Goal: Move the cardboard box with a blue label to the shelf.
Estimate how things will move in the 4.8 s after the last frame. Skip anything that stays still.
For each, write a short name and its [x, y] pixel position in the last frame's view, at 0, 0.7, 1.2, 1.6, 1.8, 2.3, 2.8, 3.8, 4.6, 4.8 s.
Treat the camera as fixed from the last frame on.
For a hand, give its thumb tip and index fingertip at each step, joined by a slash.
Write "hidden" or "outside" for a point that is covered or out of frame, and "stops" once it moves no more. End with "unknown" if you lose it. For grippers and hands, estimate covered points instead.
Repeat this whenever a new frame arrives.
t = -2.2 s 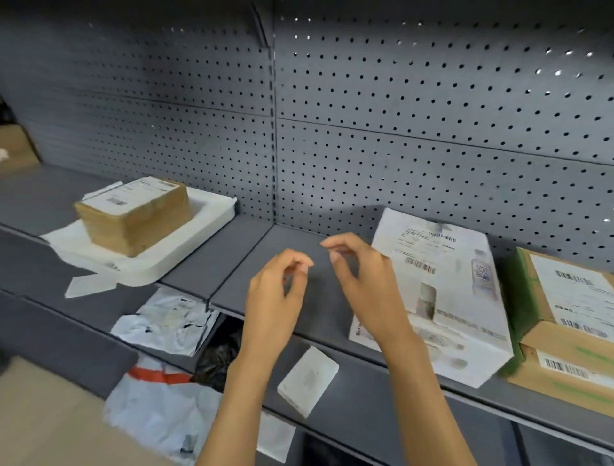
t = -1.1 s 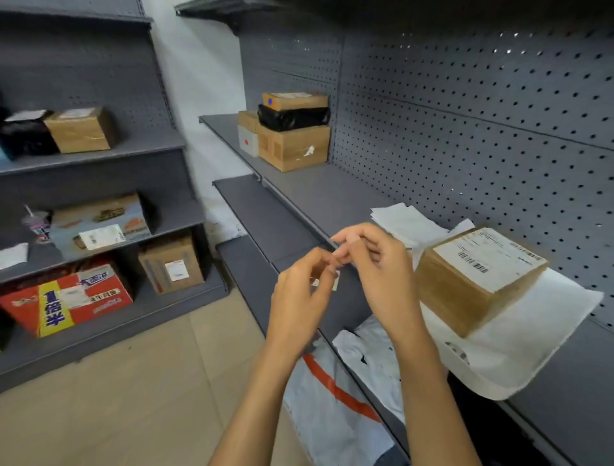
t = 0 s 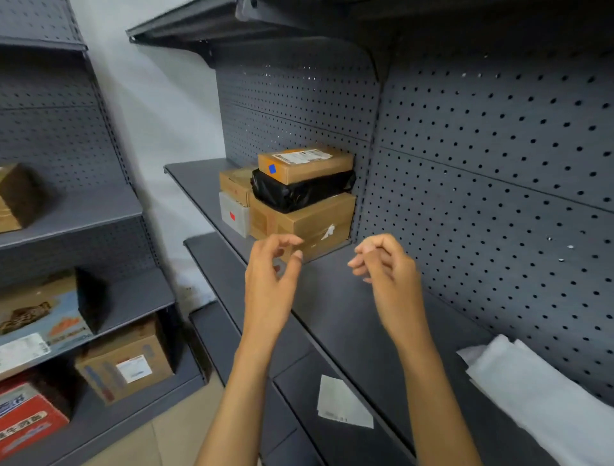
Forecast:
blue-label cardboard box with black parcel: [304, 177] [304, 177] [299, 174] [301, 175] [316, 178] [462, 291] hidden hidden hidden hidden
left hand: [297, 252]/[302, 243] [261, 178]/[247, 155] [267, 161]/[273, 163] [269, 166]/[272, 163] [281, 172]/[284, 167] [394, 277]/[402, 263] unknown
right hand: [366, 247]/[357, 257] [279, 194]/[305, 171] [276, 176]/[317, 165] [271, 177]/[326, 169] [286, 187]/[346, 176] [422, 314]/[546, 314] unknown

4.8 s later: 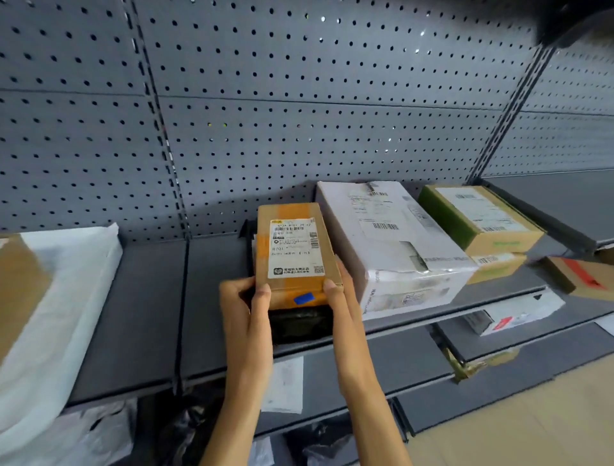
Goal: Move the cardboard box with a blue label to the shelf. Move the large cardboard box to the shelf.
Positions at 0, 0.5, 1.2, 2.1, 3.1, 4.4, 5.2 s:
blue-label cardboard box with black parcel: [294, 263] [299, 258] [278, 253] stops
left hand: [264, 282]/[262, 287] [282, 292]/[275, 280] [28, 334]/[52, 328] unknown
right hand: [327, 278]/[329, 251] [319, 281]/[316, 245] [52, 310]/[6, 308] unknown

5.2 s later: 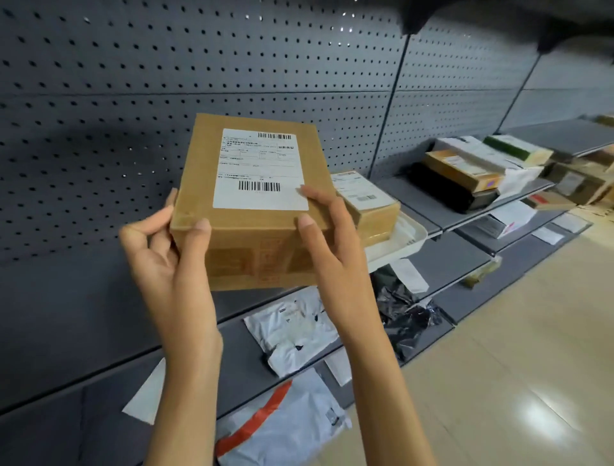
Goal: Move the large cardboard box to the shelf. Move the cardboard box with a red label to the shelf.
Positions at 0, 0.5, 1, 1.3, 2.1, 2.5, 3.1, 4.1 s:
large cardboard box with shipping label: [255, 200] [454, 177] outside outside [584, 130] [575, 118] [574, 112] [597, 109]
left hand: [205, 221]/[177, 214] [476, 194]/[465, 181] outside/[610, 182] [611, 177]/[606, 161] [569, 132]/[567, 120] [565, 121]/[564, 110] [569, 121]/[566, 105] [542, 124]/[550, 120]
right hand: [305, 217]/[299, 191] [556, 198]/[547, 173] outside outside outside/[613, 126] [598, 124]/[593, 114] [584, 110]/[579, 104] [568, 108]/[561, 123]

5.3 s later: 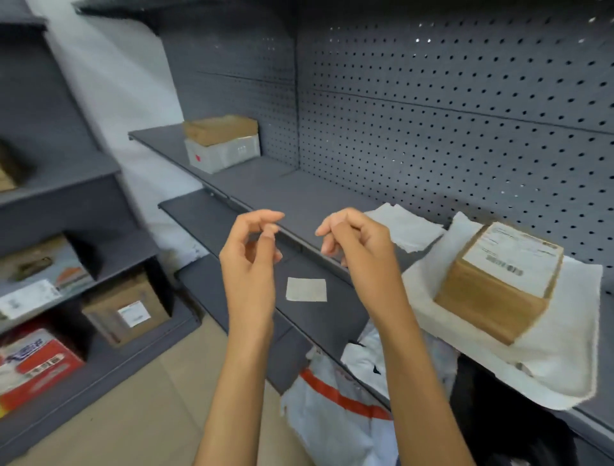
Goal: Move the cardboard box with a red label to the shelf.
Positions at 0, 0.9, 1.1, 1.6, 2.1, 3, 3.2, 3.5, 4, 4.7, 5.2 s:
stacked brown box and red-label grey box: [222, 143] [222, 143] [222, 143] [222, 143] [220, 142] [238, 130] [258, 134] [304, 144] [435, 197] outside hidden
left hand: [268, 227]/[282, 218] [188, 149]/[194, 143] [178, 146]/[183, 138] [176, 133]/[174, 122] [187, 121]/[193, 127] [199, 121]/[202, 126] [215, 119]/[217, 123] [254, 123]/[255, 126] [355, 170]/[350, 165] outside outside
right hand: [334, 224]/[321, 240] [224, 142]/[214, 145] [215, 138]/[204, 139] [207, 139]/[215, 130] [205, 131]/[223, 129] [226, 119]/[248, 109] [244, 128]/[267, 113] [290, 144]/[315, 126] [415, 212]/[470, 185] unknown

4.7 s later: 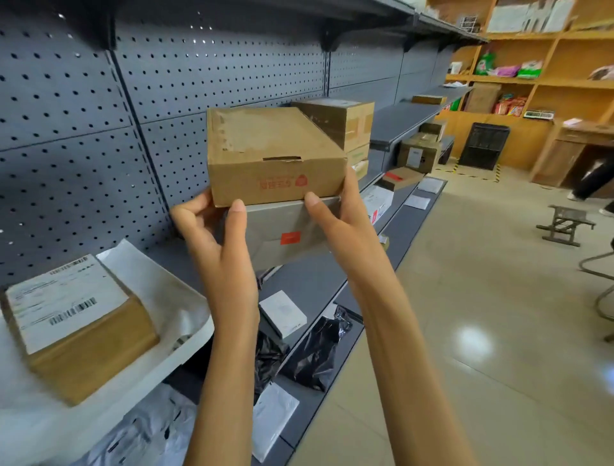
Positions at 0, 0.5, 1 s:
stacked brown box and red-label grey box: [276, 184] [298, 133] [307, 133]
left hand: [235, 202]/[219, 200] [277, 136]/[268, 133] [302, 132]/[294, 129]
right hand: [312, 197]/[322, 158] [324, 135]/[332, 112] [334, 131]/[334, 113]

